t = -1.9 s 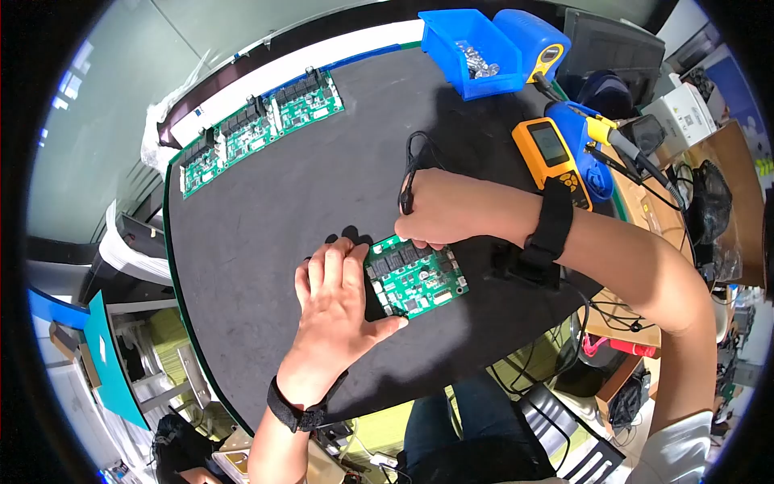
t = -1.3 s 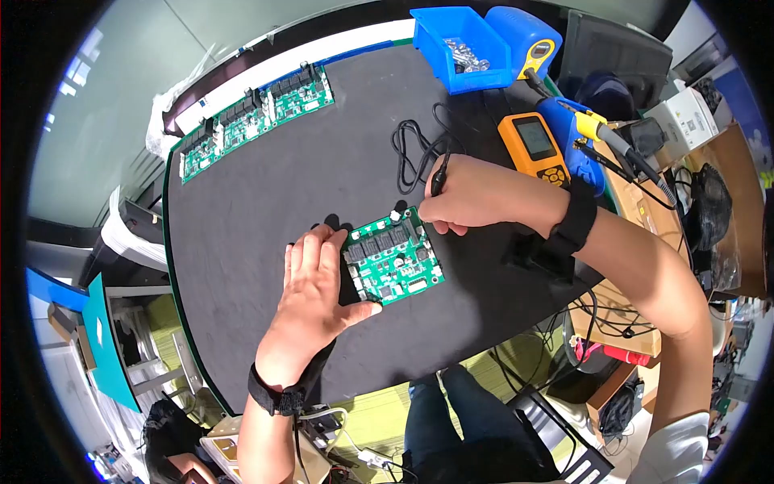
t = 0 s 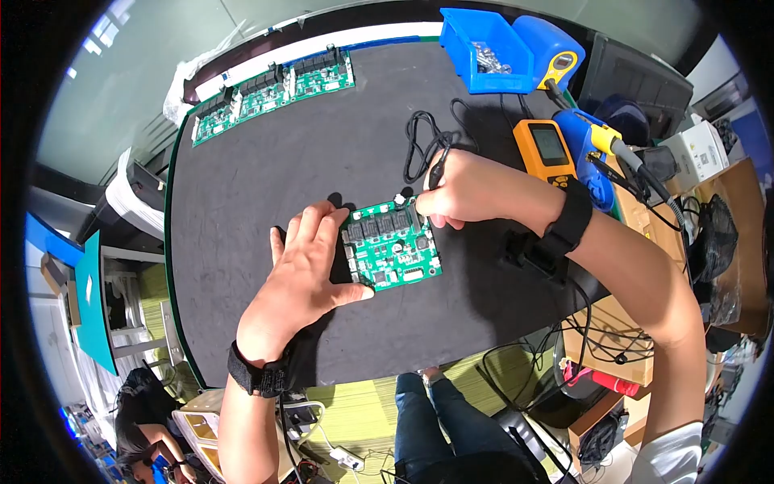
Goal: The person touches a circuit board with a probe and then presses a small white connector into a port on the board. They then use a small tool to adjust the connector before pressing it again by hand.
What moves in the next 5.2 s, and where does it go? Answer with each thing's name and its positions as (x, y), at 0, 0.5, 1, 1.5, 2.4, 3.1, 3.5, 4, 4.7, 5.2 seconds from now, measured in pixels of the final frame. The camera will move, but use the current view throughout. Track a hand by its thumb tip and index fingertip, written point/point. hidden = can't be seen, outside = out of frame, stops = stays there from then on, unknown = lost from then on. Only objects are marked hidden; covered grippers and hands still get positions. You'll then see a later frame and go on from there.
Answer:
right hand: (424, 205)/(446, 221) (422, 205)/(445, 221) (418, 204)/(447, 223) (417, 205)/(444, 222) (422, 218)/(437, 222) (416, 210)/(446, 227) (421, 216)/(441, 226) (426, 218)/(442, 225) (430, 221)/(452, 238) (426, 220)/(449, 240)

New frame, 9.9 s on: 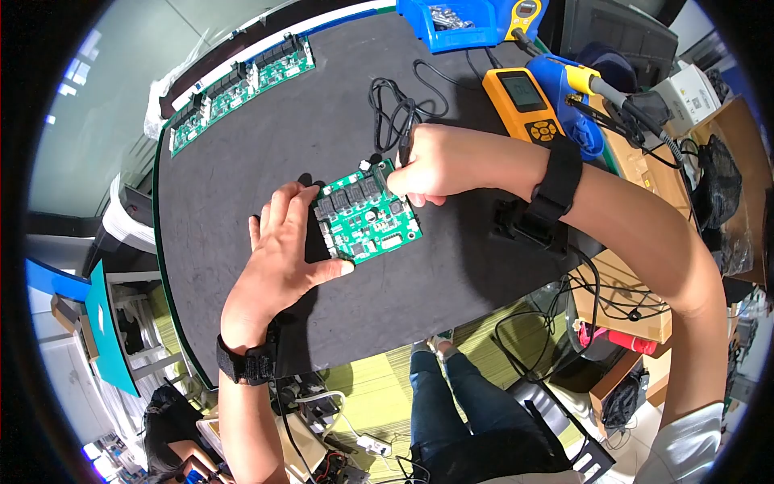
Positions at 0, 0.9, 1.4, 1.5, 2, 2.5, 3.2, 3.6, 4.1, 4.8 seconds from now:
left hand: (349, 273)/(312, 190) (361, 271)/(328, 176) (362, 263)/(347, 172) stops

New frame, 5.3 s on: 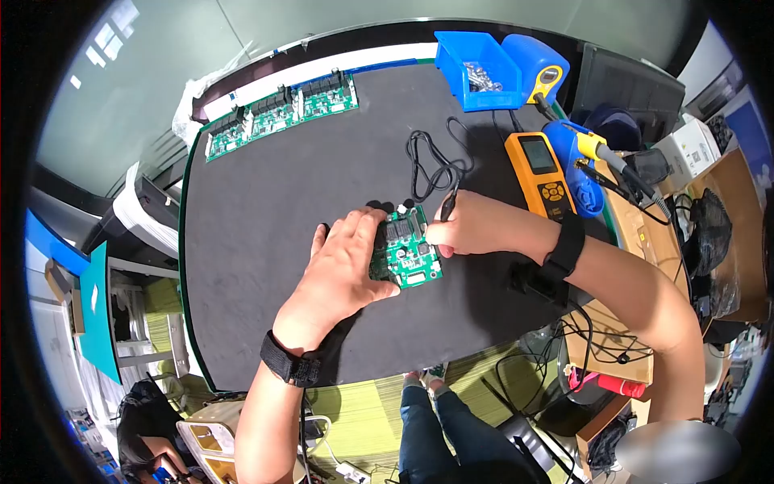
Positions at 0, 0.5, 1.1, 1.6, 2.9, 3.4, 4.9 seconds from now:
black test probe with cable: (446, 209) (446, 209) (444, 211) (441, 212) (444, 212) (446, 227) (465, 265)
right hand: (431, 233)/(452, 251) (433, 239)/(451, 254) (433, 237)/(453, 256) (430, 236)/(450, 255) (430, 234)/(454, 242) (431, 239)/(443, 243) (449, 277)/(459, 280)

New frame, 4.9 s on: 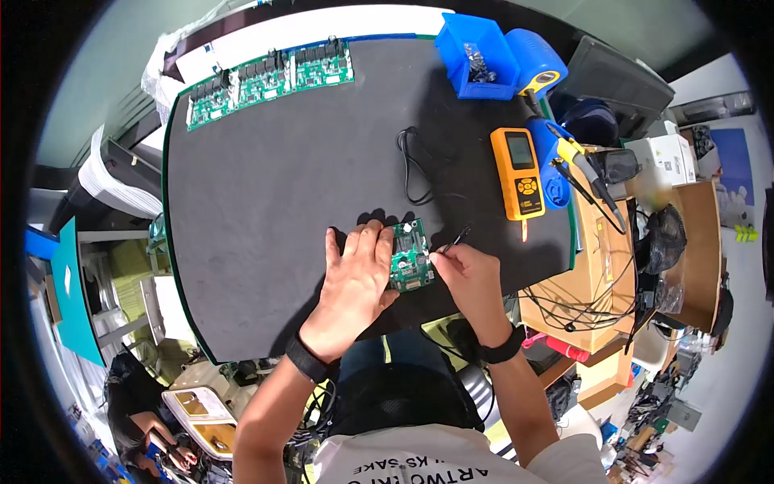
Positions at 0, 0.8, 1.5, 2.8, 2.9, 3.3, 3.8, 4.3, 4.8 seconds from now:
black test probe with cable: (447, 247) (464, 262) (456, 274) (452, 276) stops
right hand: (434, 257)/(440, 258) (439, 269)/(444, 261) (433, 276)/(440, 263) stops

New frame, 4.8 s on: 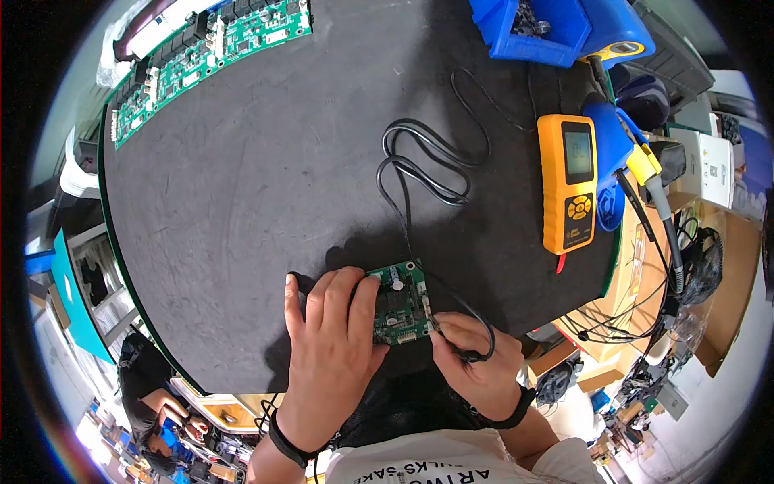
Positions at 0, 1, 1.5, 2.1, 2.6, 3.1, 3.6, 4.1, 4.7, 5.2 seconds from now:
black test probe with cable: (456, 350) (463, 317) (451, 283) (451, 282) (456, 297) (458, 293) (455, 290) (457, 295) (445, 275) (448, 296)
right hand: (435, 338)/(444, 329) (429, 328)/(448, 325) (435, 313)/(452, 294) (427, 308)/(449, 284) (436, 321)/(452, 318) (437, 319)/(450, 318) (434, 318)/(450, 312) (435, 320)/(454, 319) (422, 300)/(448, 286) (434, 322)/(450, 321)

